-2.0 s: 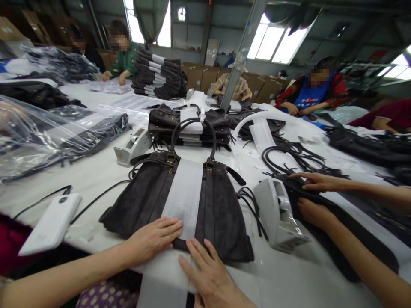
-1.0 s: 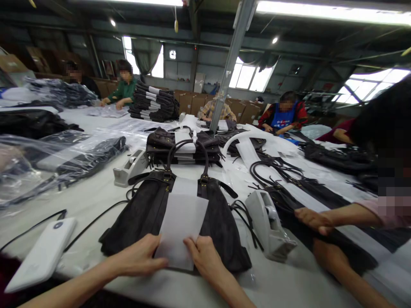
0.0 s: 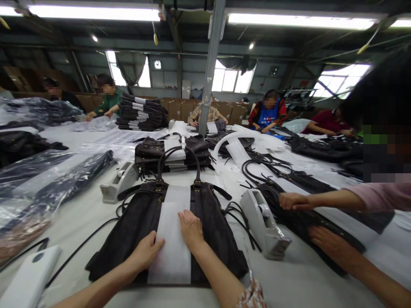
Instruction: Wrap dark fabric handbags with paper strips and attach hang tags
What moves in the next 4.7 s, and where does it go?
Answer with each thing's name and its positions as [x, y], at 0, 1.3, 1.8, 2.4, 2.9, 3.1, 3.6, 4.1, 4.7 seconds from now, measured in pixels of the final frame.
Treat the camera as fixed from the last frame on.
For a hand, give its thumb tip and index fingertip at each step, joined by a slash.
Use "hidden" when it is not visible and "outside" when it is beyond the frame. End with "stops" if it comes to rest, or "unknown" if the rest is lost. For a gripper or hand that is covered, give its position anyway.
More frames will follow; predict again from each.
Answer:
white paper strip: [172, 233] [175, 221] stops
left hand: [163, 238]/[158, 242] [186, 249]/[186, 230] [184, 250]/[186, 231] [184, 250]/[186, 232] [184, 250]/[186, 232] [185, 248]/[186, 231] [185, 245]/[186, 225] [185, 244]/[186, 222] [186, 246]/[187, 226]
right hand: [181, 212]/[182, 217] [221, 217]/[216, 214] [281, 223]/[282, 232] [294, 258]/[293, 267] [290, 263]/[294, 280] [273, 254]/[271, 257] [176, 205]/[176, 205] [171, 203]/[172, 194] [165, 211]/[169, 198]

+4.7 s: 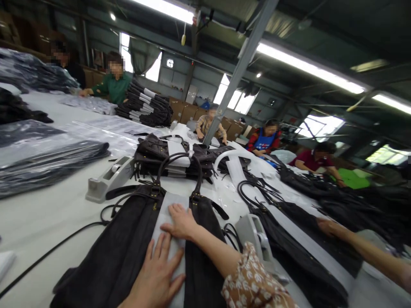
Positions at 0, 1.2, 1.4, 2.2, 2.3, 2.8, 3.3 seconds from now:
right hand: [162, 225]/[166, 209] [296, 281]/[294, 285] [305, 304]/[301, 305] [285, 303]/outside [269, 288]/[267, 292] [186, 221]/[186, 222] [178, 218]/[182, 208]

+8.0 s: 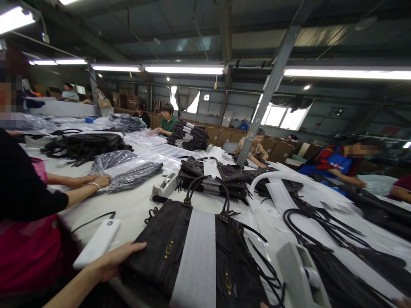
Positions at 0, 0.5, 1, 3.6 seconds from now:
dark fabric handbag: [196, 257] [201, 271] [199, 278] [219, 240]
white paper strip: [198, 258] [202, 273] [200, 279] [224, 248]
left hand: [146, 241]/[149, 249] [147, 247]/[151, 249] [139, 266]/[137, 248] [234, 231]/[232, 219]

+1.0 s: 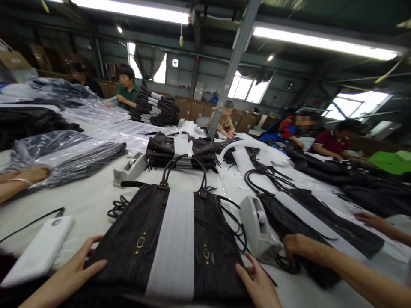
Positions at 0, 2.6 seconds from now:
dark fabric handbag: [173, 244] [190, 208]
white paper strip: [175, 244] [195, 213]
left hand: [105, 253]/[103, 236] [204, 197]/[202, 187]
right hand: [240, 261]/[244, 253] [217, 203]/[220, 199]

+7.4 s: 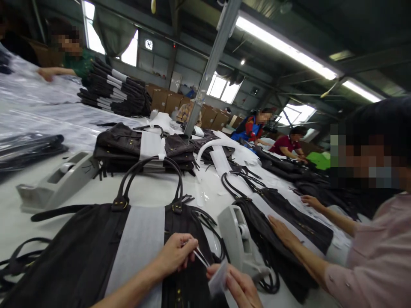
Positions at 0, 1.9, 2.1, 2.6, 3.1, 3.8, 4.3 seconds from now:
white hang tag: [218, 279] [128, 222] [140, 218] [137, 226] [116, 238] [120, 238] [124, 230]
left hand: [200, 238]/[196, 251] [111, 208]/[109, 196] [114, 207]/[117, 198] [125, 186]/[121, 193] [126, 182]/[120, 190] [118, 196]/[117, 200] [115, 185]/[112, 191]
right hand: [228, 271]/[211, 269] [130, 179]/[125, 186] [133, 185]/[131, 190] [135, 203]/[131, 208] [129, 199]/[128, 203] [124, 195]/[123, 199] [127, 195]/[123, 190]

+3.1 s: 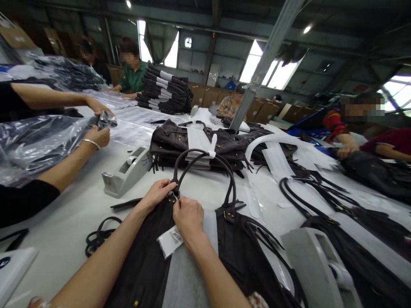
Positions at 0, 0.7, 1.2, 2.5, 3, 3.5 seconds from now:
white hang tag: [170, 241] [173, 241] [177, 234] [164, 231] stops
left hand: [178, 183]/[172, 190] [171, 196]/[170, 199] [169, 184]/[166, 190] [170, 182]/[172, 185] [173, 188]/[171, 192] [173, 186]/[171, 189]
right hand: [181, 201]/[179, 205] [175, 195]/[174, 199] [178, 196]/[175, 190] [175, 192]/[171, 195] stops

